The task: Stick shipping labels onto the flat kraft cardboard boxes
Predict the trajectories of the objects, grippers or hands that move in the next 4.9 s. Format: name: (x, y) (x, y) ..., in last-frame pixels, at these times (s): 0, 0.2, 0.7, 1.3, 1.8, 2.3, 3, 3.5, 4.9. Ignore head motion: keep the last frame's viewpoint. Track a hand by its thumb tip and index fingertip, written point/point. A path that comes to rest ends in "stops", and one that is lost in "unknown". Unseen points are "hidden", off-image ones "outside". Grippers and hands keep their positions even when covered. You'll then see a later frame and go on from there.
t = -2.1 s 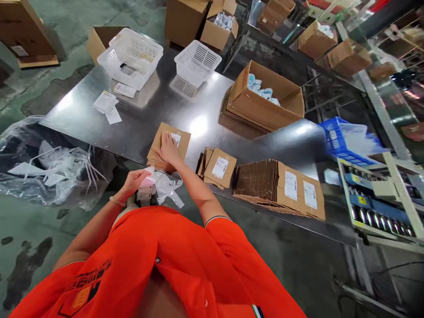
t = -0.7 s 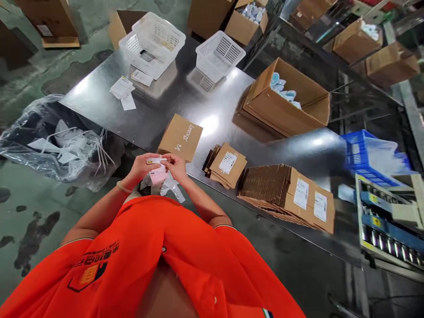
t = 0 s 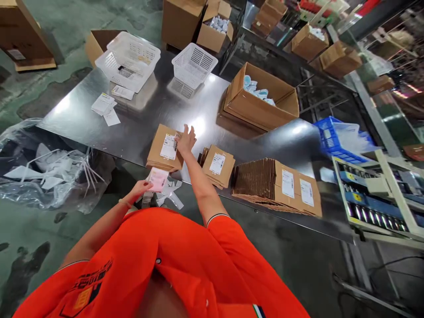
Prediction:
strip of shipping labels: (149, 177) (149, 174) (158, 180) (144, 174) (154, 178) (154, 189) (157, 180) (147, 177) hidden
flat kraft box: (167, 146) (167, 146) (213, 153) (216, 163) (216, 163) (216, 163) hidden hidden hidden
flat kraft box: hidden hidden (168, 146) (168, 146) (168, 146) (168, 146) (220, 155) (221, 164) (221, 164)
white shipping label: hidden hidden hidden hidden (160, 167) (168, 145) (220, 155) (221, 164) (221, 164)
right hand: (174, 137)/(177, 130) (161, 143)/(167, 133) (219, 159)/(219, 157) (149, 168)/(151, 167) (169, 156)/(167, 159) (164, 140)/(170, 127) (224, 159)/(227, 157) (149, 173)/(155, 170) (159, 142)/(162, 135)

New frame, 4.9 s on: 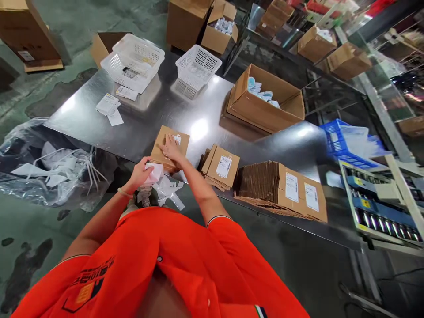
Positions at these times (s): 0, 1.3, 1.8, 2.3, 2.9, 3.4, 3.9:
strip of shipping labels: hidden (156, 173) (158, 178) (148, 181) (155, 183) (148, 185) (161, 177)
flat kraft box: (170, 146) (171, 146) (223, 156) (225, 167) stops
flat kraft box: hidden hidden (170, 147) (170, 147) (170, 147) (170, 147) (179, 148)
white shipping label: hidden hidden hidden hidden (161, 170) (171, 147) (180, 148)
right hand: (161, 142)/(164, 135) (184, 153)/(186, 152) (228, 158)/(227, 159) (153, 175)/(154, 171) (172, 160)/(168, 161) (172, 139)/(179, 129) (194, 154)/(194, 152)

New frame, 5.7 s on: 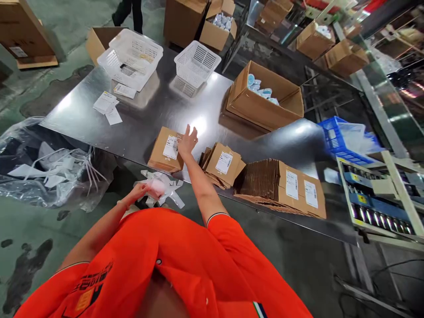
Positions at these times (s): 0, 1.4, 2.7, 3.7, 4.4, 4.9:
strip of shipping labels: (155, 186) (148, 179) (152, 178) (150, 180) (159, 177) hidden
left hand: (153, 183)/(149, 189) (149, 173)/(145, 165) (153, 171)/(152, 161) (144, 164)/(144, 163) (165, 180)/(162, 176) unknown
right hand: (175, 139)/(181, 129) (150, 170)/(153, 167) (173, 142)/(180, 136) (151, 177)/(155, 172) (166, 164)/(165, 166) (175, 140)/(179, 131)

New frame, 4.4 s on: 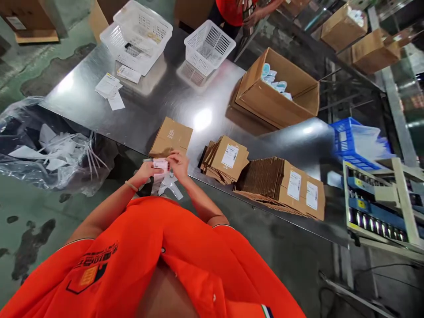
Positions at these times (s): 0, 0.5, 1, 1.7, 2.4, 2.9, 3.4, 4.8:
strip of shipping labels: (160, 169) hidden hidden (149, 172) (156, 172) (162, 163) (155, 165) (150, 173)
flat kraft box: (172, 139) (172, 139) (177, 138) (229, 155) (229, 155) (229, 155) (229, 155) hidden
flat kraft box: hidden hidden (169, 140) (169, 140) (169, 140) (169, 140) (175, 136) (230, 154)
white shipping label: hidden hidden hidden hidden (157, 162) (173, 138) (174, 138) (229, 154)
right hand: (168, 156)/(167, 158) (179, 132)/(183, 123) (189, 142)/(191, 142) (151, 171)/(155, 167) (161, 161)/(160, 162) (182, 129)/(181, 129) (180, 135)/(187, 130) (152, 166)/(152, 158)

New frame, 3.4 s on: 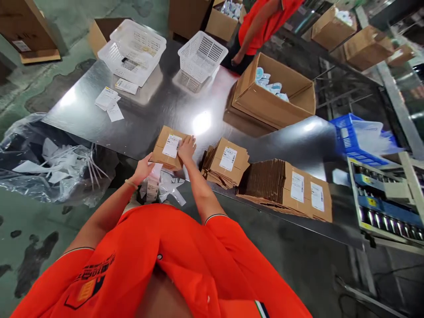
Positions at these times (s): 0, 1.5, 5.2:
strip of shipping labels: (154, 174) (150, 183) (154, 175)
flat kraft box: (171, 147) (228, 160) hidden
white shipping label: (172, 146) (228, 160) hidden
left hand: (155, 165)/(155, 156) (146, 171)/(144, 162) (156, 166)/(155, 161)
right hand: (178, 143)/(185, 137) (151, 175)/(151, 168) (174, 145)/(180, 139)

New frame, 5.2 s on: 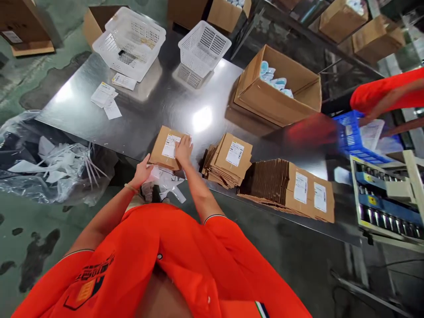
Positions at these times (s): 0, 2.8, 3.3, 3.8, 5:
strip of shipping labels: (153, 175) (156, 174) (165, 176) (151, 177) (147, 179)
flat kraft box: hidden (171, 147) (241, 145) (239, 154) (239, 154)
left hand: (156, 166)/(154, 160) (160, 165)/(158, 160) (170, 181)/(166, 170) (148, 168)/(146, 165) (152, 177)/(151, 182)
right hand: (174, 144)/(181, 138) (184, 147)/(188, 145) (247, 155)/(250, 153) (154, 178)/(155, 174) (164, 145)/(168, 134)

